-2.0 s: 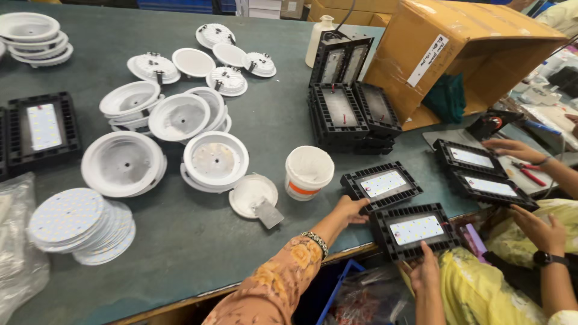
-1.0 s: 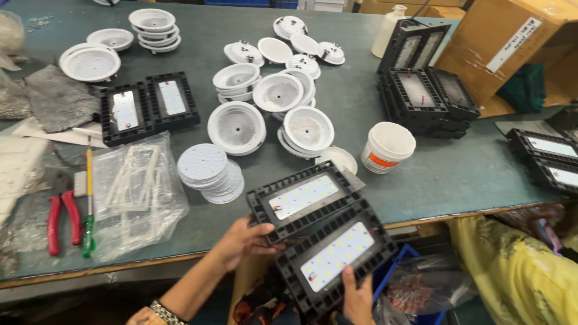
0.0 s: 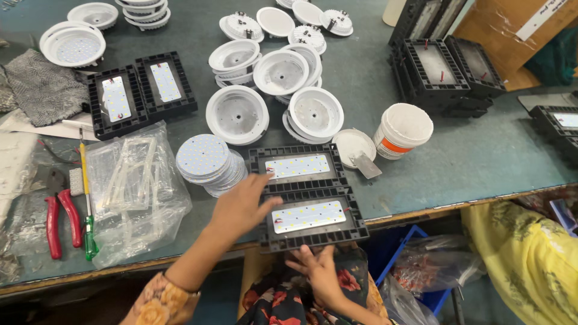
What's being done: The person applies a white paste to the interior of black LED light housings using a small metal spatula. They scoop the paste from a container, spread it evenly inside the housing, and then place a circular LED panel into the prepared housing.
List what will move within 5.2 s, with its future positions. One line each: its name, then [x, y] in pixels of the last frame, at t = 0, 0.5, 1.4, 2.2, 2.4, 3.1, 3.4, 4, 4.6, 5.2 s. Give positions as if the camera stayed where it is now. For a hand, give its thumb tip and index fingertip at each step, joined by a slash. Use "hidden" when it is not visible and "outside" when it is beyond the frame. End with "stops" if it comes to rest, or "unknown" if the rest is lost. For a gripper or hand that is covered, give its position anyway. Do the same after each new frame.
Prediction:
black double LED light housing: [303, 192] [302, 186] [301, 175] stops
rectangular white LED panel: [308, 217] [303, 211] [319, 202] [271, 201] [270, 194] [273, 194] [271, 198] [270, 192] [269, 187] [265, 195]
small metal spatula: [366, 166] [366, 166] [364, 167] [365, 152] [374, 156] [404, 120] [397, 124] [407, 128] [407, 120] [439, 114]
left hand: [278, 203]/[267, 174] [283, 230]/[280, 197] [321, 217]/[327, 189] [273, 215]/[270, 176] [271, 215]/[268, 176] [274, 213]/[271, 176] [274, 214]/[270, 180] [273, 211]/[270, 175] [271, 204]/[269, 169] [270, 208]/[273, 181]
right hand: [305, 247]/[315, 234] [303, 255]/[302, 237] [365, 187]/[365, 170] [374, 154]/[375, 150] [389, 159]/[388, 155] [414, 120]/[410, 116] [406, 129]/[396, 123] [412, 126]/[405, 124] [413, 118]/[407, 118] [452, 118]/[453, 113]

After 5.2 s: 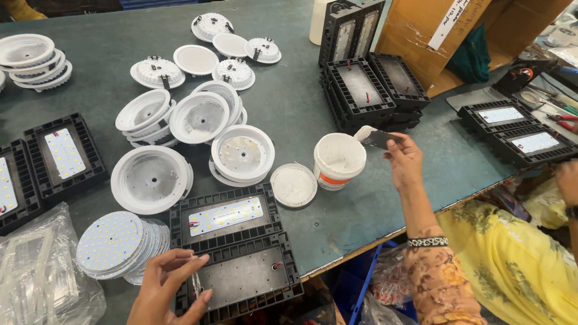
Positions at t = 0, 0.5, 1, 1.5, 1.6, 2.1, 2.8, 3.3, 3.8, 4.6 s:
rectangular white LED panel: [196, 280] [177, 286] [173, 296] [172, 297] [173, 299] [177, 298] stops
small metal spatula: [377, 138] [324, 181] [219, 286] [207, 289] [208, 288] [206, 285] [205, 285] [203, 288] [204, 288] [201, 292]
left hand: [206, 293]/[204, 260] [185, 306]/[175, 255] [174, 320]/[164, 273] [172, 323]/[164, 272] [174, 322]/[166, 270] [181, 323]/[169, 270] [180, 324]/[171, 273] [181, 322]/[171, 273] [178, 319]/[172, 270] [178, 317]/[172, 272]
right hand: [391, 140]/[390, 134] [335, 184]/[332, 173] [235, 289]/[235, 279] [225, 292]/[217, 285] [224, 291]/[217, 284] [218, 289]/[210, 280] [215, 289]/[208, 277] [215, 293]/[208, 283] [217, 294]/[212, 282] [216, 297]/[209, 287]

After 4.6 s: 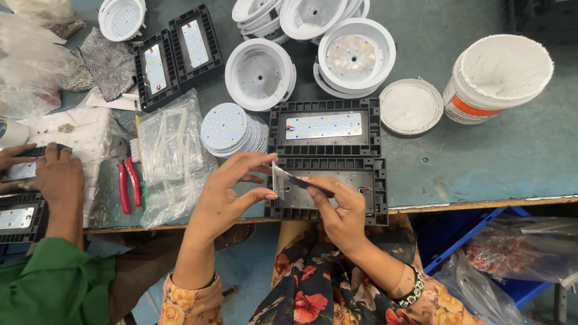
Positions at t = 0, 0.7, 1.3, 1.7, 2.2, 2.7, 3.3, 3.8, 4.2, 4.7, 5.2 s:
small metal spatula: [298, 181] [288, 194] [297, 179] [291, 177] [286, 185] [295, 189] [282, 177] [286, 175] [287, 200] [294, 184] [292, 185]
right hand: [311, 190]/[306, 179] [305, 211]/[301, 199] [309, 188]/[303, 177] [306, 189]/[300, 178] [304, 203]/[297, 191] [316, 207]/[311, 193] [302, 196]/[296, 182] [304, 188]/[298, 177] [304, 213]/[300, 203] [308, 195]/[302, 183] [306, 195]/[299, 182]

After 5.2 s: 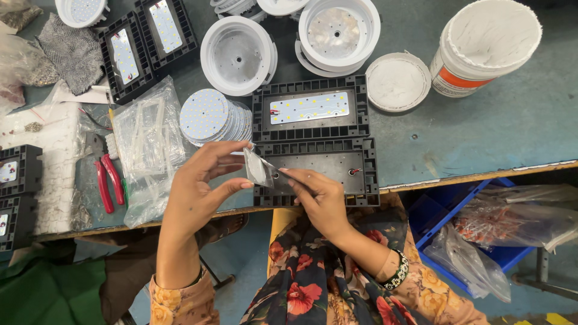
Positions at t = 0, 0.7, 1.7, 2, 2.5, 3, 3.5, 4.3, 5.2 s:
small metal spatula: [278, 172] [271, 180] [280, 172] [276, 175] [279, 191] [282, 194] [279, 175] [271, 186] [282, 195]
right hand: [293, 182]/[285, 169] [289, 194]/[280, 180] [294, 181]/[287, 167] [289, 189]/[282, 175] [286, 201]/[277, 186] [304, 212]/[296, 195] [298, 182]/[289, 172] [293, 199]/[284, 187] [301, 215]/[294, 197]

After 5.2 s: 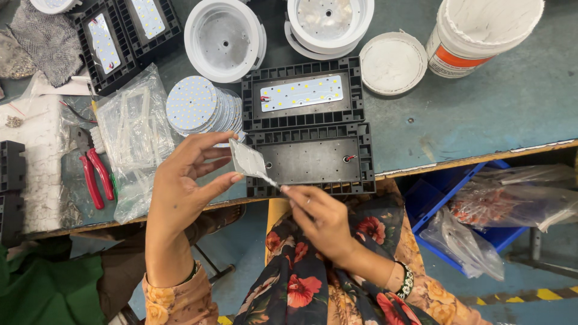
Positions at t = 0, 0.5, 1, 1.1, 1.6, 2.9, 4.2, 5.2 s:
rectangular white LED panel: [247, 159] [248, 159] [248, 159] [248, 160] [248, 159] [254, 156] [267, 156] [266, 150]
small metal spatula: [273, 183] [274, 184] [271, 183] [272, 185] [267, 176] [347, 156] [488, 10] outside
left hand: [239, 179]/[229, 134] [239, 179]/[229, 134] [238, 179]/[229, 135] [238, 179]/[229, 135] [238, 179]/[229, 135] [247, 175]/[240, 132] [264, 177]/[256, 132] [261, 170]/[254, 124]
right hand: [293, 202]/[285, 185] [293, 204]/[285, 186] [285, 201]/[276, 184] [290, 204]/[281, 187] [284, 194]/[274, 179] [369, 175]/[364, 161] [501, 12]/[490, 11] outside

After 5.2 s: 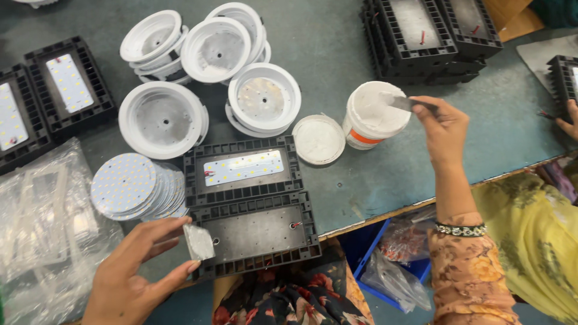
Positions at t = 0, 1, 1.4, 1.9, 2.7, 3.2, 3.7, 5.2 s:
rectangular white LED panel: [199, 242] [188, 251] [186, 252] [186, 250] [182, 253] [180, 254] [178, 256] [176, 259]
small metal spatula: [403, 103] [252, 243] [258, 246] [262, 242] [267, 234] [264, 225] [236, 246] [226, 248]
left hand: [194, 264]/[184, 216] [198, 271]/[187, 224] [197, 273]/[185, 225] [196, 274]/[185, 225] [193, 273]/[183, 228] [193, 273]/[180, 227] [188, 274]/[177, 229] [184, 275]/[172, 232]
right hand: [416, 107]/[416, 98] [272, 254]/[258, 244] [267, 274]/[252, 254] [275, 243]/[269, 237] [274, 237]/[270, 228] [272, 229]/[267, 221] [258, 242]/[246, 244] [253, 239]/[233, 250]

